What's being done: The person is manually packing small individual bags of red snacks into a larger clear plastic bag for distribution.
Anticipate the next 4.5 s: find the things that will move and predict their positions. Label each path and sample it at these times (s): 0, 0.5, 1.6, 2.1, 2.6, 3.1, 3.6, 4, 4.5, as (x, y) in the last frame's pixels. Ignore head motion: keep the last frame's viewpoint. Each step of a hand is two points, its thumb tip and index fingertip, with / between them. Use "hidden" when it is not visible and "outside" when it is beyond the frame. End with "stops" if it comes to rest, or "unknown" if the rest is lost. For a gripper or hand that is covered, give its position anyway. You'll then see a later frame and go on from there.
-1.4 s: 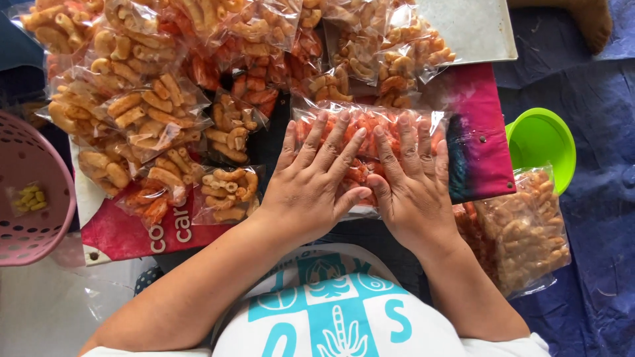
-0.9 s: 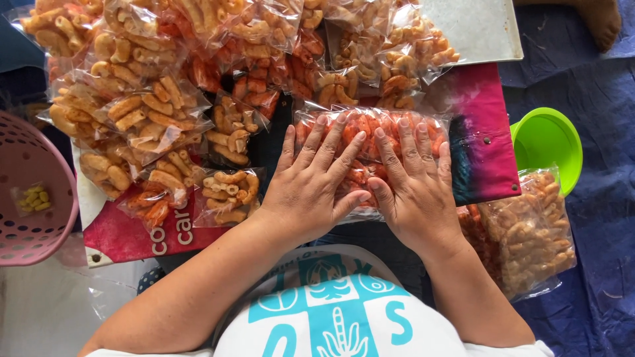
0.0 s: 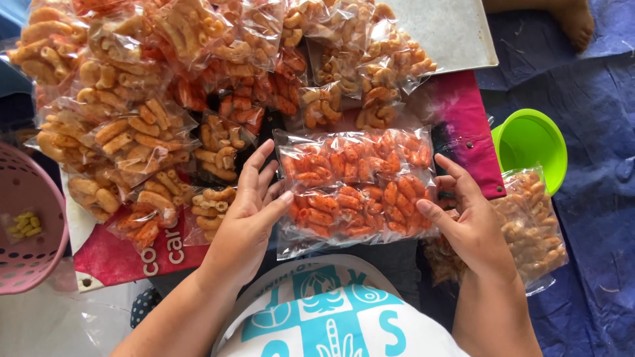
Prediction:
large clear bag of red snack packets: (357, 186) (462, 165) (468, 147) (467, 156) stops
empty clear plastic bag: (65, 319) (65, 319) (65, 319) (65, 319) (65, 319) (50, 340) (57, 335) (55, 350) outside
left hand: (290, 195)/(272, 142) (395, 271)/(412, 220) (448, 264)/(452, 205) (315, 245)/(334, 225) (50, 295)/(43, 291) (108, 309)/(88, 300) (91, 308)/(85, 316) (32, 343)/(16, 340) (1, 343)/outside
right hand: (423, 204)/(441, 157) (518, 129)/(514, 75) (481, 159)/(499, 113) (452, 164)/(474, 117) (350, 189)/(343, 164) (343, 192)/(332, 172) stops

